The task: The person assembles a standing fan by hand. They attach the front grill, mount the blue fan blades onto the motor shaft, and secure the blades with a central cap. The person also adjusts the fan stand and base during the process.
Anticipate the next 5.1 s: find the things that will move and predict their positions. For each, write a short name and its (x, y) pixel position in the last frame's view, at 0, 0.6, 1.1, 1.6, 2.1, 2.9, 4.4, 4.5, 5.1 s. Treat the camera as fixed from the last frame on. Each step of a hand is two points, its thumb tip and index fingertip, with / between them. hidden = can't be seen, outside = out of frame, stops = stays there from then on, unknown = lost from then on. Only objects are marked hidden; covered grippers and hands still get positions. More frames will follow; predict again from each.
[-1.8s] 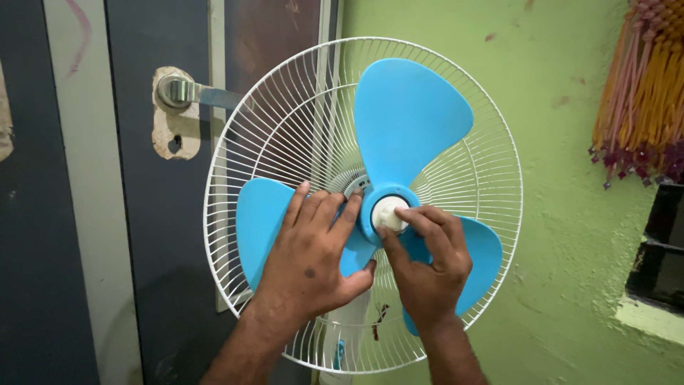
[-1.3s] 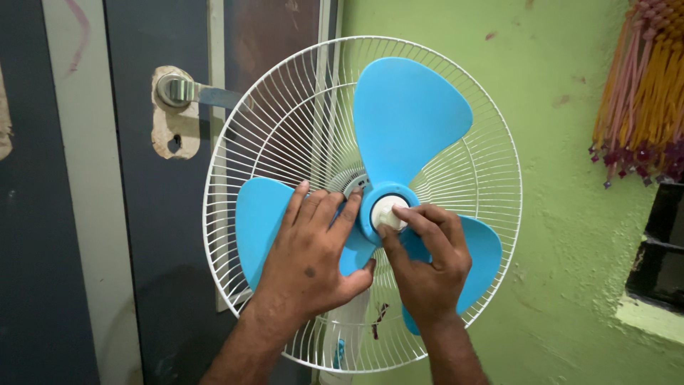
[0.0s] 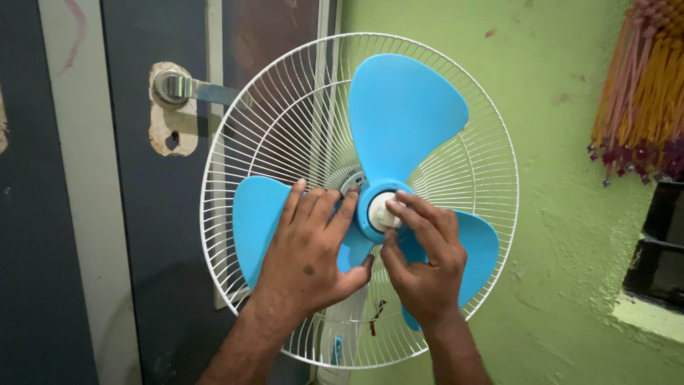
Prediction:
left hand: (367, 262)/(350, 191) (373, 261)/(354, 192) (373, 263)/(377, 189) (368, 268)/(377, 204) (369, 269)/(379, 207) (369, 270)/(377, 207) (370, 272)/(375, 216) stops
right hand: (386, 234)/(393, 204) (384, 236)/(400, 207) (387, 233)/(401, 208) (392, 236)/(414, 207) (391, 235)/(421, 205) (393, 234)/(407, 212) (399, 235)/(405, 209) stops

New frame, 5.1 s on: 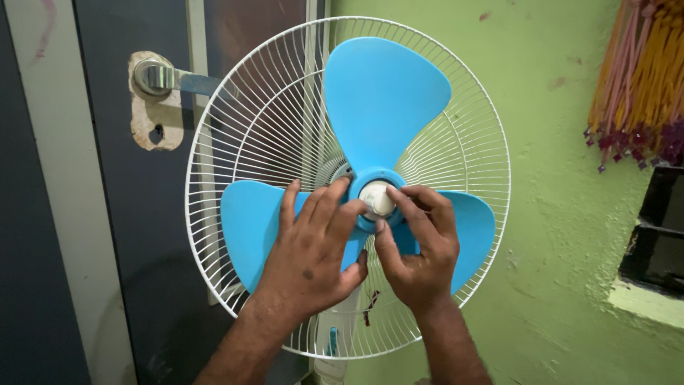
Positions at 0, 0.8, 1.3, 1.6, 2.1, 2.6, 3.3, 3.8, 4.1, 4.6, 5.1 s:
white fan blade cap: (377, 199) (375, 201) (375, 202) (374, 203) (376, 204) (373, 205) (374, 208) (370, 209) stops
blue three-blade fan propeller: (377, 195) (375, 197) (375, 198) (374, 198) (376, 199) (373, 201) (374, 205) (370, 206) stops
left hand: (365, 257)/(362, 202) (363, 257)/(363, 189) (364, 259)/(363, 198) (360, 259)/(368, 192) (367, 259)/(364, 204) (361, 264)/(368, 195) (363, 265)/(362, 196) (361, 267)/(369, 198) (356, 260)/(365, 198) (357, 260)/(364, 203) (350, 258)/(360, 207)
right hand: (383, 222)/(395, 191) (386, 225)/(396, 194) (384, 228)/(392, 195) (391, 225)/(397, 199) (383, 228)/(392, 197) (385, 227)/(394, 208) (365, 235)/(391, 204) (359, 239)/(391, 215) (358, 239)/(387, 213) (353, 245)/(385, 211) (354, 246)/(385, 210)

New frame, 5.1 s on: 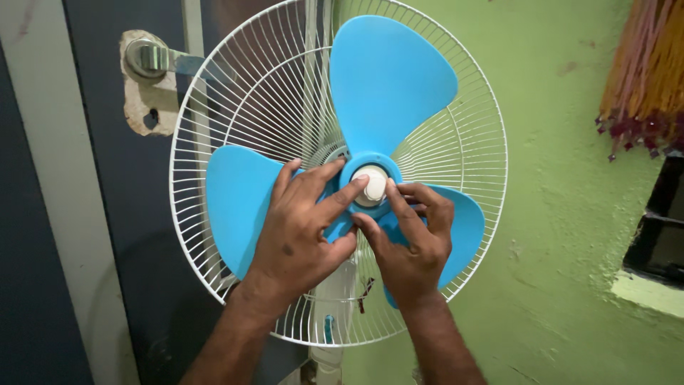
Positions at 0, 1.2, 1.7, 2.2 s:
white fan blade cap: (370, 185) (383, 195) (383, 196) (377, 196)
blue three-blade fan propeller: (370, 182) (381, 191) stops
left hand: (352, 232)/(363, 178) (377, 243)/(377, 184) (355, 229)/(374, 187) (362, 255)/(364, 168)
right hand: (355, 220)/(388, 183) (377, 209)/(398, 189) (376, 209)/(396, 186) (374, 213)/(393, 182)

